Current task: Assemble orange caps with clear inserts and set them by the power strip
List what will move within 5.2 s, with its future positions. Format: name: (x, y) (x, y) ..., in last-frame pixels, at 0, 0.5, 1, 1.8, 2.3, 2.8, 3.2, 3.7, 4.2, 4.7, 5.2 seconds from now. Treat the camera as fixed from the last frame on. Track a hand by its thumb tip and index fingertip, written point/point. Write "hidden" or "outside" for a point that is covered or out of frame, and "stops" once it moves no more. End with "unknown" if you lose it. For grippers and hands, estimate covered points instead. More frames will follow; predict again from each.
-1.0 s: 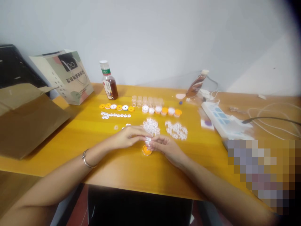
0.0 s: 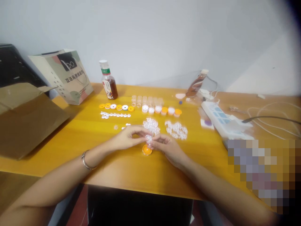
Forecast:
small clear plastic insert: (149, 141) (150, 140) (153, 135) (152, 136) (151, 135) (150, 135) (149, 136) (147, 139) (148, 139) (148, 139) (146, 140)
small white plastic plug: hidden hidden hidden (140, 129) (144, 126) (147, 130) (146, 133) (147, 136) (147, 136) (148, 136) (145, 139)
left hand: (148, 139)/(152, 135) (148, 138)/(153, 135) (139, 129)/(143, 127) (140, 130)/(140, 130) (143, 129)/(145, 127) (144, 131)/(147, 128) (145, 135)/(148, 130) (145, 137)/(151, 134) (146, 138)/(152, 133) (148, 136)/(151, 133) (147, 143)/(149, 139)
right hand: (151, 143)/(152, 142) (154, 140)/(153, 140) (156, 135)/(157, 132) (154, 136)/(157, 135) (153, 139)/(156, 135) (152, 140)/(154, 136) (152, 141)/(153, 137) (151, 143)/(152, 139) (151, 140)/(152, 140) (150, 140)/(151, 140) (148, 156)/(149, 144)

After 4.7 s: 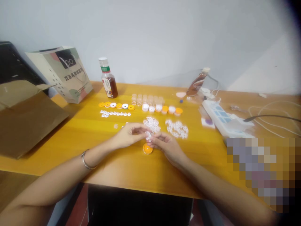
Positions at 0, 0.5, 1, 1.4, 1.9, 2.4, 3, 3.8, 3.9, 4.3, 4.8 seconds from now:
orange cap with white base: (148, 149) (148, 149) (148, 148) (148, 149) (148, 148) (149, 143) (152, 139) (152, 140) (152, 139) (152, 140) (149, 146)
small clear plastic insert: (149, 138) (146, 139) (148, 144) (148, 145) (148, 145) (149, 139) (151, 136) (151, 134) (151, 134) (151, 135) (149, 140)
small white plastic plug: (149, 135) (146, 138) (148, 143) (148, 144) (147, 144) (149, 138) (151, 134) hidden hidden hidden hidden
clear plastic cover: hidden hidden hidden hidden hidden hidden (133, 98) (151, 130) (151, 131) (150, 132) (149, 137)
left hand: (149, 135)/(151, 132) (147, 141)/(149, 138) (149, 147)/(151, 146) (149, 147)/(149, 148) (149, 147)/(149, 146) (138, 111)/(138, 106) (134, 98)/(132, 95) (148, 134)/(150, 126) (148, 135)/(151, 127) (149, 135)/(152, 128) (146, 136)/(154, 131)
right hand: (151, 138)/(151, 139) (148, 155)/(149, 143) (147, 153)/(149, 147) (147, 152)/(149, 147) (147, 152)/(148, 146) (147, 148)/(148, 141) (150, 143)/(149, 137) (149, 142)/(145, 136) (149, 142)/(145, 136) (149, 142)/(146, 138) (152, 144)/(149, 150)

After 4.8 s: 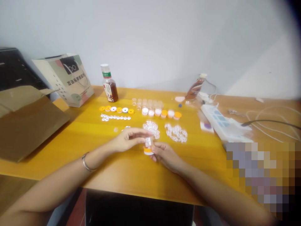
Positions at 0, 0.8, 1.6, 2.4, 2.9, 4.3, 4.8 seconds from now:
left hand: (146, 140)/(153, 135) (146, 139)/(150, 128) (144, 140)/(152, 131) (147, 142)/(154, 135) (144, 143)/(152, 137) (147, 142)/(153, 130) (146, 141)/(152, 134)

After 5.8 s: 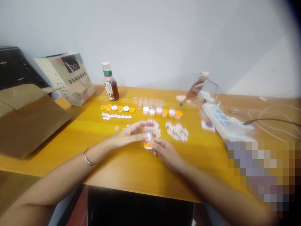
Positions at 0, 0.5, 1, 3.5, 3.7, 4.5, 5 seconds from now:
orange cap with white base: (148, 145) (149, 145) (151, 145) hidden (198, 110) stops
small white disc: (104, 118) (104, 118) (104, 118) (104, 118) (104, 118) (106, 119) (147, 148)
left hand: (146, 135)/(153, 125) (147, 136)/(151, 127) (149, 145)/(153, 139) (155, 184)/(169, 164) (152, 182)/(167, 164) (105, 118)/(105, 117) (147, 148)/(148, 149)
right hand: (151, 142)/(150, 149) (149, 142)/(148, 148) (154, 141)/(152, 150) (191, 109)/(192, 108) (162, 135)/(166, 141) (153, 147)/(162, 152) (153, 145)/(161, 151)

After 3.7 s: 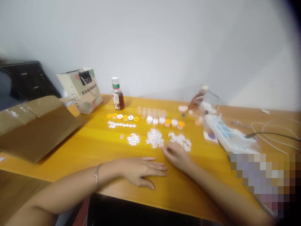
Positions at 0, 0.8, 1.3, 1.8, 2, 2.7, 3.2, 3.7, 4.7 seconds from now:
small white disc: (111, 126) (111, 127) (151, 158) (152, 161) (152, 161) (152, 161) hidden hidden hidden
orange cap with center hole: (110, 116) (110, 116) (110, 116) (110, 116) (110, 116) (110, 114) (152, 159) stops
left hand: (156, 193)/(171, 175) (111, 126)/(111, 125) (151, 157)/(152, 159) (151, 159)/(154, 157) (126, 120)/(128, 118) (113, 110)/(110, 107) (151, 165)/(154, 157) (127, 136)/(128, 135) (125, 133)/(126, 134)
right hand: (166, 145)/(169, 152) (156, 157)/(165, 163) (157, 155)/(165, 161) (157, 155)/(165, 161) (158, 155)/(167, 161) (157, 155)/(166, 161) (157, 155)/(165, 161) (157, 155)/(166, 161) (156, 157)/(161, 160)

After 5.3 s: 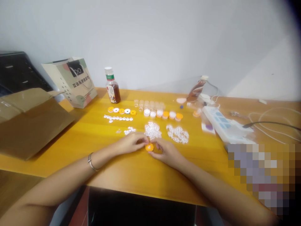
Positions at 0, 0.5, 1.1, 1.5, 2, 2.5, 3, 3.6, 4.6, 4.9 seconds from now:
left hand: (146, 144)/(148, 145) (148, 146)/(149, 147) (148, 150)/(150, 147) (145, 151)/(149, 148) (144, 152)/(151, 148) (144, 153)/(152, 149) (144, 154)/(151, 149) (144, 154)/(150, 150) (144, 154)/(150, 150) (138, 144)/(144, 141)
right hand: (151, 151)/(149, 146) (151, 151)/(150, 146) (151, 153)/(151, 142) (154, 152)/(150, 145) (153, 151)/(150, 147) (153, 151)/(149, 148) (153, 151)/(150, 152) stops

